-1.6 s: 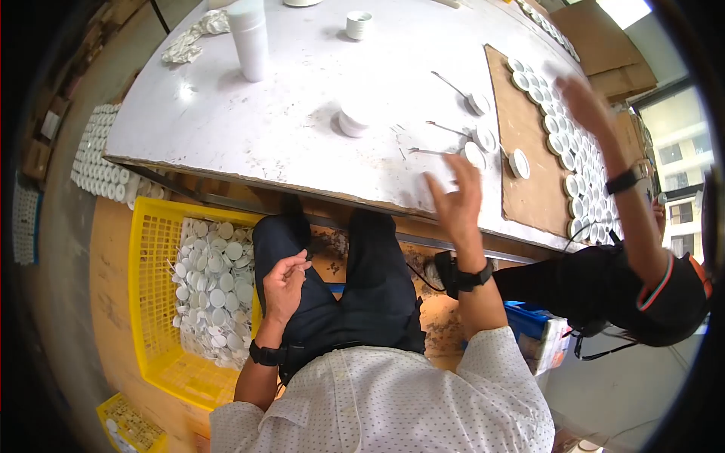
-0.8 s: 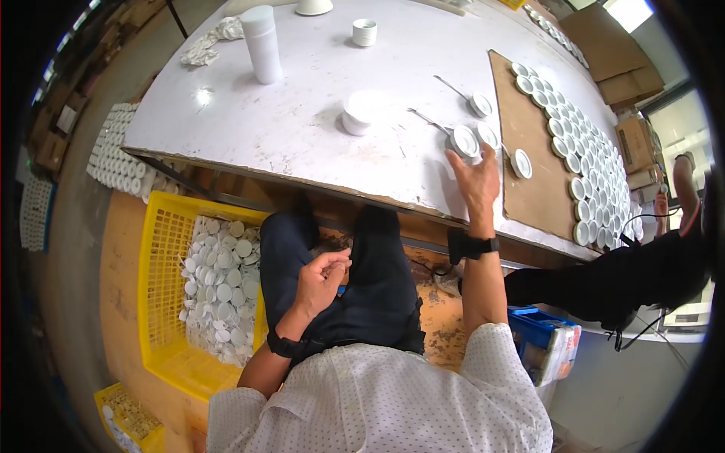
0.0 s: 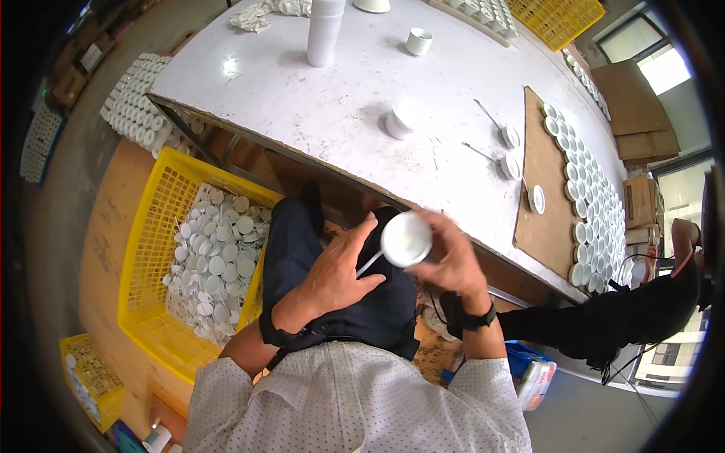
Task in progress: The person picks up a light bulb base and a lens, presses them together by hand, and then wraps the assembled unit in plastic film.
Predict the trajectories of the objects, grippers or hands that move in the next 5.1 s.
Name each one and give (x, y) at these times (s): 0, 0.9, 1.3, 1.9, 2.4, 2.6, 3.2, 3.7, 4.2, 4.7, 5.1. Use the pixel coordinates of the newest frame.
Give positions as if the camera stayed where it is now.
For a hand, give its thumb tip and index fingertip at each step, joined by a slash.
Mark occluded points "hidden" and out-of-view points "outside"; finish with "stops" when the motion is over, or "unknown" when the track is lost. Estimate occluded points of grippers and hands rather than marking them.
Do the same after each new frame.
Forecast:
white bulb base with wire: (406, 239) (325, 262) (341, 249) (366, 231) (359, 236) (357, 238) (217, 258) hidden hidden hidden hidden
white bulb base with wire: (510, 166) (510, 166) (510, 166) (510, 166) (510, 166) (510, 166) (511, 163) (471, 180) (333, 238) (323, 254) (330, 260)
frosted round lens: hidden (421, 116) (433, 148) (363, 229) (358, 234) (356, 236) (217, 257) hidden hidden hidden hidden
left hand: (377, 274)/(374, 223) (337, 284)/(322, 243) (349, 271)/(336, 228) (372, 251)/(358, 207) (357, 241)/(353, 213) (351, 243)/(348, 216) (221, 260)/(208, 248) (293, 247)/(290, 220) (334, 262)/(333, 218) (323, 276)/(322, 236) (329, 279)/(328, 243)
right hand: (411, 265)/(425, 213) (432, 110)/(435, 120) (444, 153)/(440, 154) (371, 224)/(371, 217) (361, 229)/(375, 228) (358, 231)/(374, 231) (501, 164)/(522, 155) (455, 193)/(478, 158) (372, 224)/(370, 171) (410, 107)/(414, 104) (425, 98)/(425, 98)

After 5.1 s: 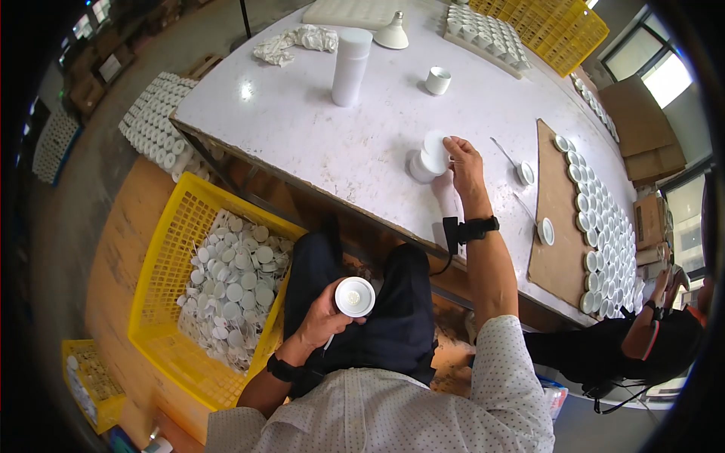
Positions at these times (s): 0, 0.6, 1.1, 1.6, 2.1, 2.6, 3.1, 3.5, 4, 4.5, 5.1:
white bulb base with wire: (355, 297) (389, 278) (401, 272) (393, 274) (387, 275) (236, 292) hidden hidden hidden hidden hidden
white bulb base with wire: (545, 231) (545, 231) (545, 231) (545, 231) (545, 231) (546, 226) (384, 290) (353, 292) (347, 297) (374, 283) (397, 268)
frosted round lens: (436, 148) (465, 192) (393, 267) (388, 271) (378, 273) (234, 291) hidden hidden hidden hidden hidden
frosted round lens: hidden hidden hidden hidden hidden hidden hidden (433, 155) (440, 151) (464, 188) (448, 238)
left hand: (354, 315)/(353, 281) (382, 297)/(381, 260) (398, 288)/(389, 247) (390, 279)/(382, 251) (370, 273)/(365, 250) (234, 290)/(220, 283) (377, 303)/(388, 264) (354, 311)/(355, 272) (349, 318)/(350, 281) (377, 306)/(377, 268) (400, 292)/(396, 249)
right hand: (446, 140)/(446, 140) (472, 194)/(472, 193) (406, 262)/(405, 258) (394, 266)/(403, 265) (402, 267)/(411, 264) (534, 225)/(548, 221) (391, 310)/(378, 269) (440, 157)/(452, 149) (451, 142)/(451, 146) (472, 192)/(473, 191) (454, 238)/(452, 242)

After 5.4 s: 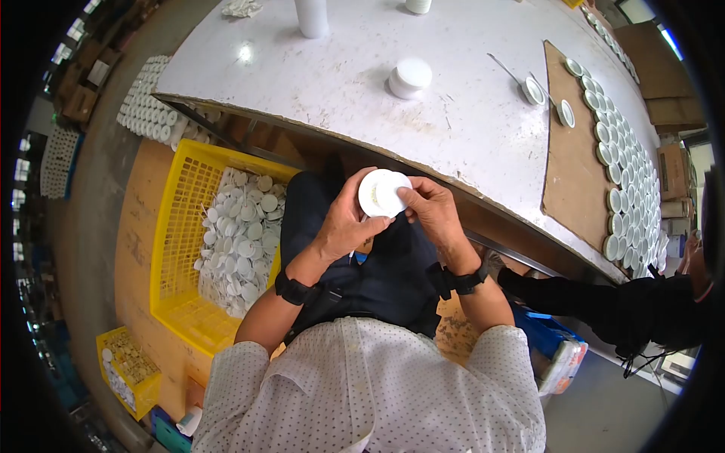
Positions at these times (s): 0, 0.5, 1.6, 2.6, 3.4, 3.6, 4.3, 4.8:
white bulb base with wire: (382, 194) (371, 199) (258, 208) hidden hidden hidden hidden hidden
white bulb base with wire: (532, 91) (532, 91) (532, 91) (474, 160) (332, 235) (330, 236) (353, 212) (368, 196)
frosted round lens: (392, 194) (373, 198) (258, 209) hidden hidden hidden hidden hidden
frosted round lens: hidden hidden hidden hidden (419, 75) (421, 72) (438, 106) (372, 197)
left hand: (387, 216)/(377, 170) (375, 206)/(367, 178) (253, 204)/(255, 199) (347, 213)/(352, 170) (336, 257)/(331, 216) (333, 258)/(329, 218) (356, 236)/(353, 194) (373, 219)/(361, 174)
right hand: (401, 189)/(398, 186) (380, 195)/(384, 186) (506, 102)/(521, 95) (464, 181)/(485, 127) (419, 69)/(431, 63) (420, 65)/(427, 60) (448, 106)/(447, 113) (378, 188)/(379, 185)

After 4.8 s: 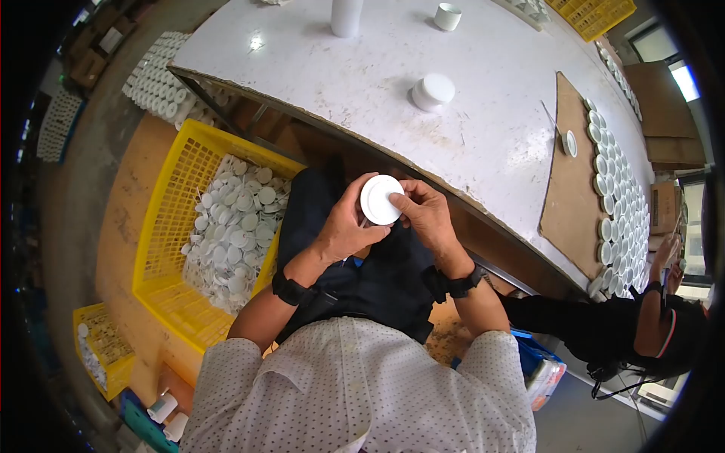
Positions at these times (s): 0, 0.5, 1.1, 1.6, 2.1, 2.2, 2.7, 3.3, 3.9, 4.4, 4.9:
white bulb base with wire: (382, 199) (377, 203) (370, 205) (236, 230) hidden hidden hidden hidden hidden hidden hidden
white bulb base with wire: (569, 144) (569, 144) (569, 144) (571, 142) (574, 144) (578, 142) (404, 205) (346, 224) (348, 229) (370, 197) (381, 200)
frosted round lens: (385, 200) (377, 202) (371, 204) (236, 230) hidden hidden hidden hidden hidden hidden hidden
frosted round lens: hidden hidden hidden hidden hidden hidden hidden (441, 89) (465, 79) (432, 153) (381, 199)
left hand: (385, 222)/(379, 177) (379, 212)/(372, 179) (367, 200)/(368, 183) (233, 229)/(232, 220) (213, 264)/(206, 258) (226, 241)/(222, 235) (390, 225)/(399, 176) (345, 245)/(346, 204) (347, 250)/(349, 213) (370, 222)/(369, 179) (384, 207)/(381, 178)
right hand: (393, 193)/(393, 190) (382, 197)/(395, 197) (394, 198)/(405, 197) (566, 139)/(578, 145) (564, 139)/(582, 145) (567, 139)/(585, 143) (411, 225)/(408, 168) (447, 87)/(456, 87) (472, 81)/(471, 87) (444, 166)/(439, 152) (403, 224)/(389, 200)

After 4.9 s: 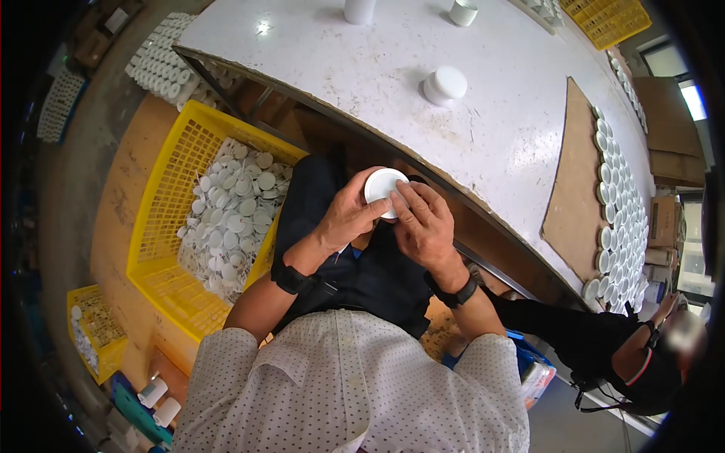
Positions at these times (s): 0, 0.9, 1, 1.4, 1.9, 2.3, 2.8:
white bulb base with wire: (386, 193) (378, 195) (370, 189) (245, 190) hidden hidden hidden
frosted round lens: (386, 191) (378, 193) (371, 188) (247, 191) hidden hidden hidden
left hand: (389, 200)/(388, 170) (377, 201)/(374, 172) (371, 196)/(361, 165) (251, 196)/(239, 185) (296, 138)/(314, 126) (420, 44)/(428, 50) (433, 60)/(439, 64)
right hand: (407, 218)/(395, 194) (396, 223)/(386, 197) (407, 218)/(397, 191) (452, 148)/(489, 110) (459, 84)/(484, 72) (468, 83)/(475, 78) (447, 77)/(468, 69)

